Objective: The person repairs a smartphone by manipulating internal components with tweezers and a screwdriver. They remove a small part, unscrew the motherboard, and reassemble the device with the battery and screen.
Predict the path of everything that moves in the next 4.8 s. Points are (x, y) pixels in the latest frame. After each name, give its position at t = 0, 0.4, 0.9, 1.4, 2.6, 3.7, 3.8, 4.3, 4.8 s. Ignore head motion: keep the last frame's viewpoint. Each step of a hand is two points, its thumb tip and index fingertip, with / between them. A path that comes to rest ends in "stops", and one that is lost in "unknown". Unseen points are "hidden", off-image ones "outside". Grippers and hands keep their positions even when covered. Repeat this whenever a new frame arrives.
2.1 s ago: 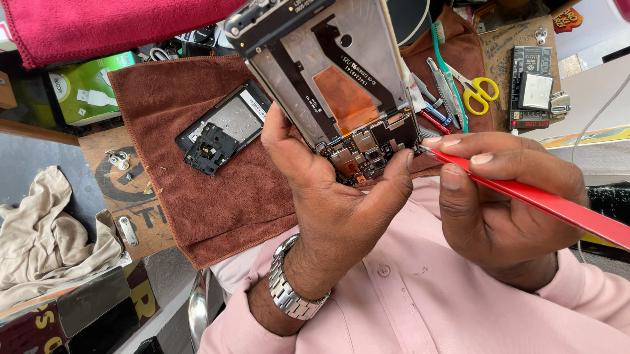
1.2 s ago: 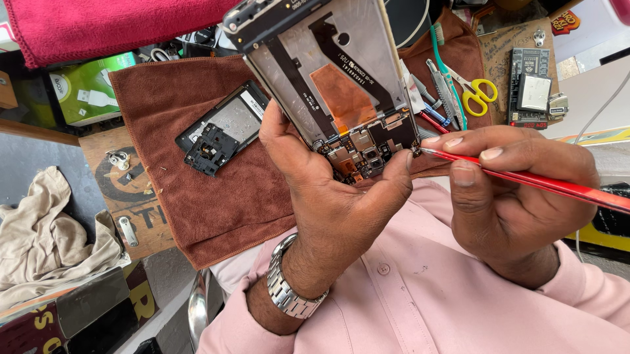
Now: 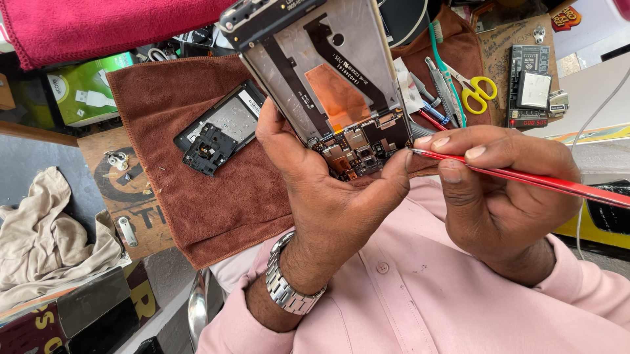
opened smartphone chassis with motherboard: (321, 82) (317, 77) (321, 76) (279, 65) (248, 200) (262, 188) stops
red tweezers: (527, 178) (520, 175) (518, 172) (511, 158) (328, 123) stops
small silver metal strip: hidden hidden hidden hidden (304, 164) (321, 143) (324, 141) stops
left hand: (404, 156)/(288, 97) (394, 156)/(286, 93) (385, 155)/(292, 92) (332, 122)/(276, 63) (281, 169)/(272, 152) (233, 115)/(225, 112) (227, 102)/(219, 105) (243, 119)/(240, 129) (275, 158)/(264, 158)
right hand: (455, 157)/(486, 143) (453, 159)/(484, 146) (450, 153)/(485, 139) (461, 154)/(491, 142) (325, 167)/(322, 150) (331, 150)/(342, 149) (332, 153)/(345, 152) (436, 79)/(435, 62) unknown

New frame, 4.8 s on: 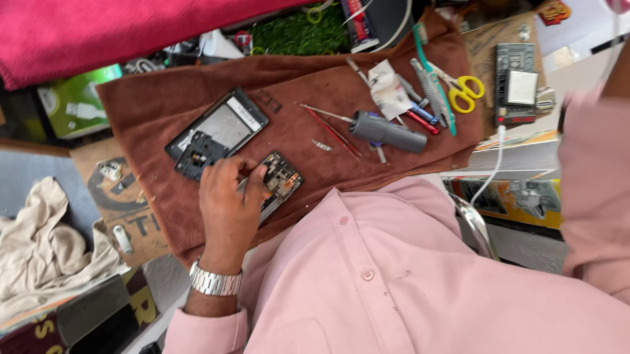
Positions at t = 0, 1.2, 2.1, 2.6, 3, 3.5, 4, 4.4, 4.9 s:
opened smartphone chassis with motherboard: (262, 192) (262, 192) (240, 196) (241, 204) stops
silver precision screwdriver: hidden hidden (326, 169) (287, 217) (309, 159) (315, 160) stops
left hand: (261, 171)/(251, 171) (244, 164)/(235, 167) (286, 182)/(280, 177) (283, 181)/(276, 178) (279, 180)/(273, 175) (293, 191)/(281, 187) stops

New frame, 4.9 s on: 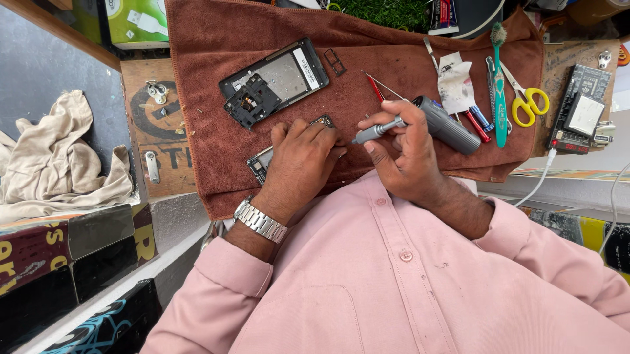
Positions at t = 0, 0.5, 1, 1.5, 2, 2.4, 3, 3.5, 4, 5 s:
opened smartphone chassis with motherboard: (294, 152) (302, 151) (316, 146) (316, 130) (316, 130) (314, 129) stops
silver precision screwdriver: (379, 130) (380, 127) (393, 118) (414, 110) (419, 108) (413, 109) (392, 125) (409, 115) (408, 114) (421, 114)
black plastic motherboard cover: (252, 101) (252, 101) (252, 101) (252, 101) (252, 101) (252, 101) (252, 101) (252, 101) (249, 96) (275, 105)
left hand: (344, 154)/(335, 144) (327, 178)/(304, 117) (324, 172)/(313, 117) (317, 153)/(308, 110) (319, 142)/(313, 128) (334, 154)/(336, 148) (354, 156)/(346, 138) (316, 114)/(310, 106) (234, 97)/(214, 78) (262, 109)/(256, 104)
right hand: (367, 144)/(386, 105) (365, 141)/(385, 105) (379, 126)/(407, 94) (400, 118)/(432, 91) (402, 114)/(454, 81) (398, 117)/(445, 83) (380, 135)/(415, 95) (395, 122)/(435, 89) (395, 121)/(434, 88) (408, 128)/(414, 96)

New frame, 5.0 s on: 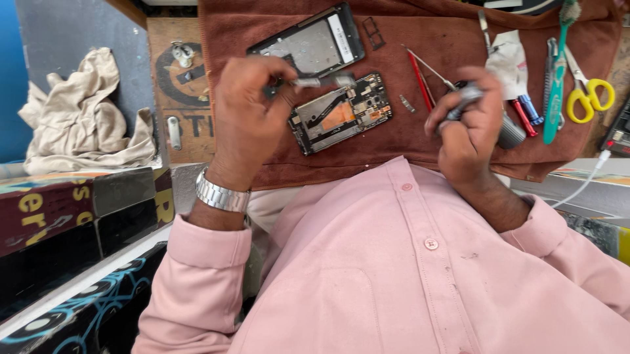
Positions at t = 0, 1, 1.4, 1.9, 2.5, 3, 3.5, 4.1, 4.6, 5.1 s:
silver precision screwdriver: (463, 103) (425, 118) (414, 118) (416, 112) (418, 120) (407, 130) (432, 112) (429, 114) (427, 117) (423, 117)
black plastic motherboard cover: (310, 82) (380, 107) (372, 104) (374, 102) (377, 102) (376, 103) (358, 82) (376, 104) (371, 83) (224, 41)
left hand: (296, 85)/(290, 79) (361, 105)/(364, 97) (374, 87)/(370, 63) (374, 136)/(371, 66) (372, 134)/(374, 68) (373, 132)/(376, 70) (364, 115)/(338, 34) (372, 136)/(371, 90) (366, 111)/(352, 64) (248, 65)/(194, 22)
right hand: (446, 117)/(457, 83) (399, 125)/(407, 116) (393, 124)/(391, 110) (394, 120)/(394, 107) (394, 127)/(396, 107) (391, 134)/(393, 120) (415, 110)/(413, 106) (413, 114)/(411, 108) (407, 117)/(412, 114) (406, 116)/(410, 115)

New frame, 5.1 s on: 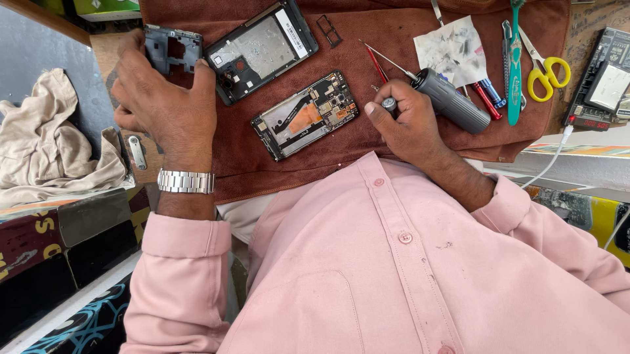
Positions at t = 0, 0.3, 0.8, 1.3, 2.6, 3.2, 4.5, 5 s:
silver precision screwdriver: (390, 106) (393, 78) (405, 82) stops
black plastic motherboard cover: (173, 49) (162, 45) (159, 60) (171, 62) (183, 51) (178, 64) stops
phone battery: (609, 87) (609, 87) (609, 87) (609, 87) (603, 97) (607, 102) (380, 127) (373, 147)
grey cordless soldering iron: (452, 100) (458, 93) (458, 71) (453, 85) stops
left hand: (203, 71)/(137, 32) (193, 67)/(124, 33) (195, 83)/(155, 78) (192, 71)/(180, 74) (251, 75)/(226, 47) (332, 115)/(326, 92) (366, 129)/(369, 127) (303, 93)/(305, 83)
right hand: (370, 108)/(374, 106) (398, 91)/(386, 66) (473, 72)/(483, 50) outside (599, 63)/outside (599, 97)/(610, 88) (373, 157)/(392, 133) (381, 144)/(397, 120)

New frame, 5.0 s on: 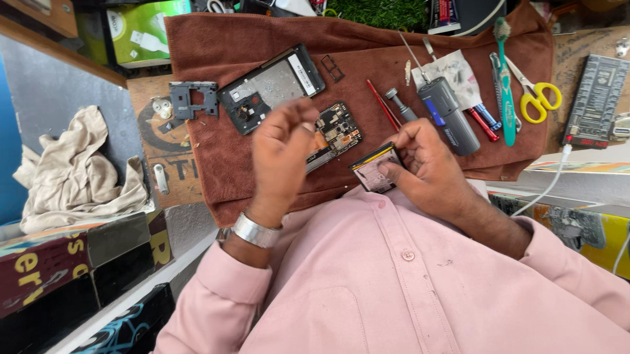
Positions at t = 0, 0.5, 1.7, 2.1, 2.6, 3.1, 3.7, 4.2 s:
opened smartphone chassis with motherboard: (314, 142) (314, 142) (316, 145) (322, 148) (372, 112) (379, 126) (375, 132) (374, 135)
phone battery: (379, 168) (379, 168) (392, 153) (387, 146) (387, 142) (382, 147) (377, 154) (376, 157)
left hand: (308, 122)/(310, 114) (248, 111)/(230, 91) (301, 167)/(284, 119) (326, 178)/(309, 138) (356, 127)/(357, 100) (373, 153)/(361, 108) (368, 146)/(365, 110) (358, 140)/(374, 126)
right hand: (383, 166)/(397, 144) (385, 166)/(398, 144) (410, 146)/(422, 118) (412, 137)/(411, 120) (415, 131)/(414, 116) (402, 136)/(412, 117) (402, 143)/(406, 129) (397, 144)/(397, 135)

